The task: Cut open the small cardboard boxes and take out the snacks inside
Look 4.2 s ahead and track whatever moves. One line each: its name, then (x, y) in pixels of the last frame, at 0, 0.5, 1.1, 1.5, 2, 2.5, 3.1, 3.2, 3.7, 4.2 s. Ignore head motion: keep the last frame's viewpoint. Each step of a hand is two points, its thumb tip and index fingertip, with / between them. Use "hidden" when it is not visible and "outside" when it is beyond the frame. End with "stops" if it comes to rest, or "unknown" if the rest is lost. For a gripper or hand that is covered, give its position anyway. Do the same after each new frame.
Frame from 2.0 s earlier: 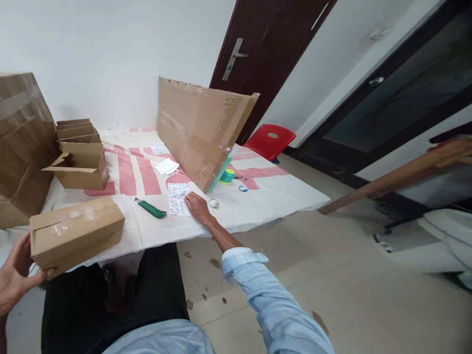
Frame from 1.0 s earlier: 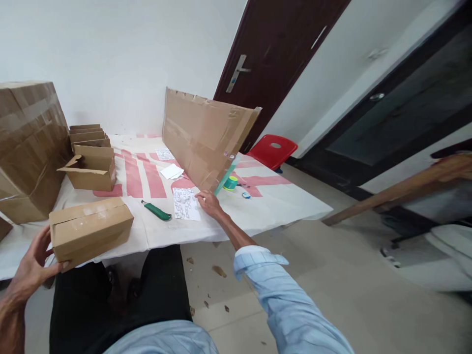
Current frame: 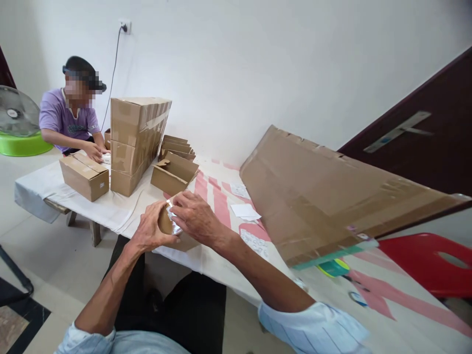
small brown cardboard box: (177, 226) (168, 225) (155, 219) (145, 214) (153, 217) (156, 218) (163, 223) (169, 224) (173, 229) (172, 231)
green utility knife: (232, 237) (232, 237) (232, 237) (232, 237) (232, 237) (232, 237) (232, 237) (232, 237) (232, 237) (212, 231)
left hand: (178, 241)/(171, 203) (150, 234)/(143, 198) (124, 218)/(126, 192) (121, 211)/(123, 190) (121, 214)/(123, 191) (123, 214)/(124, 192) (138, 224)/(133, 195) (147, 228)/(140, 199) (148, 231)/(143, 210) (150, 229)/(149, 214)
right hand: (172, 215)/(169, 219) (204, 215)/(201, 214) (184, 237)/(189, 223) (188, 237)/(188, 227) (185, 230)/(182, 219) (188, 231)/(182, 225) (200, 227)/(194, 225) (203, 225)/(199, 220) (205, 227)/(202, 227) (217, 238)/(214, 235)

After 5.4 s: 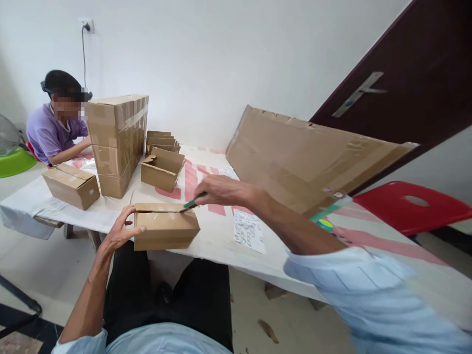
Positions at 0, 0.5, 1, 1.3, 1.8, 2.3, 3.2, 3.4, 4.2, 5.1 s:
small brown cardboard box: (165, 227) (167, 222) (168, 220) (169, 223) (166, 223) (166, 222) (170, 223) (174, 216) (176, 224) (176, 220)
green utility knife: (195, 202) (207, 224) (216, 231) stops
pink and white snack packet: hidden hidden (171, 222) (170, 223) (169, 223) (164, 225) (165, 222) (169, 215) (174, 209) (169, 164)
left hand: (143, 228)/(142, 210) (146, 231)/(139, 197) (141, 231)/(139, 198) (144, 240)/(140, 201) (148, 242)/(140, 201) (148, 243)/(140, 201) (150, 245)/(141, 198) (153, 239)/(144, 190) (156, 232)/(150, 193) (163, 175)/(152, 151)
right hand: (189, 206)/(201, 203) (207, 218)/(203, 218) (191, 230)/(189, 234) (192, 246)/(189, 248) (185, 217)/(183, 218) (178, 218)/(173, 221) (172, 230)/(160, 213) (175, 222)/(162, 205) (177, 215)/(163, 196) (185, 164)/(178, 158)

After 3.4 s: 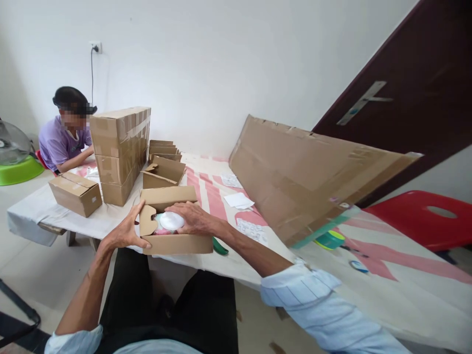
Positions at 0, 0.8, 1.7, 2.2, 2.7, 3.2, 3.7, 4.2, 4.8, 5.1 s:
small brown cardboard box: (174, 225) (176, 233) (177, 229) (177, 229) (177, 229) (177, 229) (177, 229) (177, 225) (174, 236) (173, 241)
pink and white snack packet: (170, 223) (174, 217) (169, 173) (165, 184) (170, 163) (173, 156) (177, 154) (159, 182) (163, 190) (162, 189)
left hand: (153, 247)/(146, 198) (156, 241)/(151, 201) (163, 183)/(154, 160) (164, 196)/(159, 180) (167, 177)/(160, 156) (170, 171)/(159, 141) (170, 170)/(160, 137) (153, 189)/(151, 173) (159, 194)/(156, 185) (158, 190)/(154, 182)
right hand: (176, 231)/(163, 213) (177, 223)/(164, 204) (185, 173)/(179, 168) (178, 183)/(173, 183) (188, 166)/(184, 156) (193, 163)/(190, 147) (195, 160)/(196, 142) (189, 202)/(189, 192) (195, 207)/(192, 216) (196, 206)/(193, 217)

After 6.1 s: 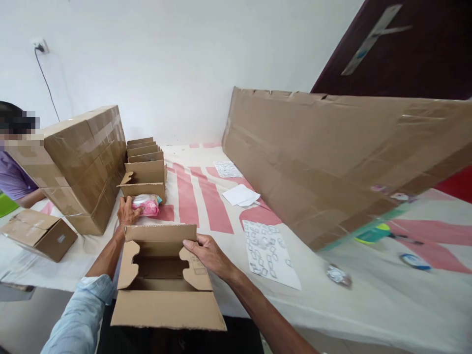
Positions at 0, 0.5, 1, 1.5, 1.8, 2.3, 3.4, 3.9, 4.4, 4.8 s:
small brown cardboard box: (164, 276) (173, 279) (173, 279) (173, 279) (173, 279) (173, 278) (167, 272) (189, 253) (198, 245) (179, 242)
pink and white snack packet: (146, 206) (146, 208) (148, 210) (148, 194) (149, 187) (145, 186) (140, 191) stops
open empty cardboard box: (145, 179) (145, 179) (146, 181) (144, 170) (140, 166) stops
left hand: (142, 205)/(135, 201) (142, 210)/(136, 199) (144, 213)/(138, 201) (145, 196)/(138, 187) (146, 189)/(139, 181) (139, 192)/(136, 182) (96, 278)/(106, 256) (148, 338)/(131, 262) (176, 342)/(153, 265) (149, 328)/(140, 278)
right hand: (181, 241)/(182, 248) (188, 186)/(176, 194) (159, 173)/(162, 181) (163, 168)/(160, 174) (177, 183)/(172, 188) (186, 248)/(187, 250) (185, 303)/(203, 245) (227, 266)/(224, 262) (224, 258)/(225, 259) (208, 261)/(211, 264)

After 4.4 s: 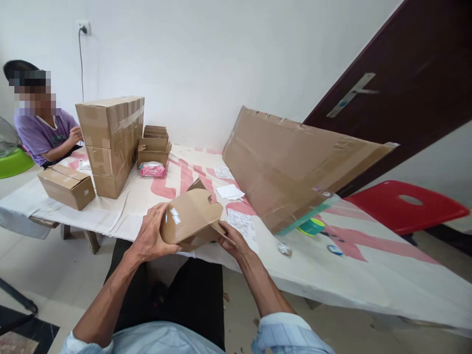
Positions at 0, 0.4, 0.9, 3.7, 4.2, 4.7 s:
small brown cardboard box: (192, 218) (178, 213) (175, 216) hidden hidden (129, 215)
left hand: (178, 250)/(171, 203) (161, 242)/(161, 210) (159, 238)/(153, 210) unknown
right hand: (214, 219)/(214, 221) (204, 215)/(205, 219) (203, 211)/(204, 215) (176, 215)/(173, 223) (176, 215)/(172, 218) (175, 217)/(168, 216)

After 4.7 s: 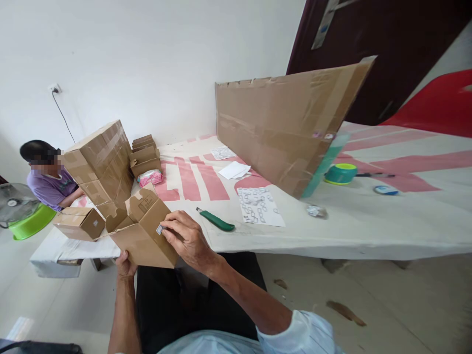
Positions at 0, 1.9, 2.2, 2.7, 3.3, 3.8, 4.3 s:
small brown cardboard box: (146, 233) (145, 231) (145, 232) (143, 233) (142, 231) (148, 194) (157, 186)
left hand: (126, 252)/(126, 239) (135, 254)/(132, 242) (136, 255)/(132, 244) (135, 255)/(132, 245) (134, 253)/(127, 240) (142, 207)/(134, 203) (152, 207)/(149, 214)
right hand: (165, 228)/(158, 229) (169, 235)/(163, 229) (168, 237)/(162, 232) (168, 238)/(164, 234) (169, 241)/(168, 222) (166, 201)/(166, 189) (196, 219)/(192, 211)

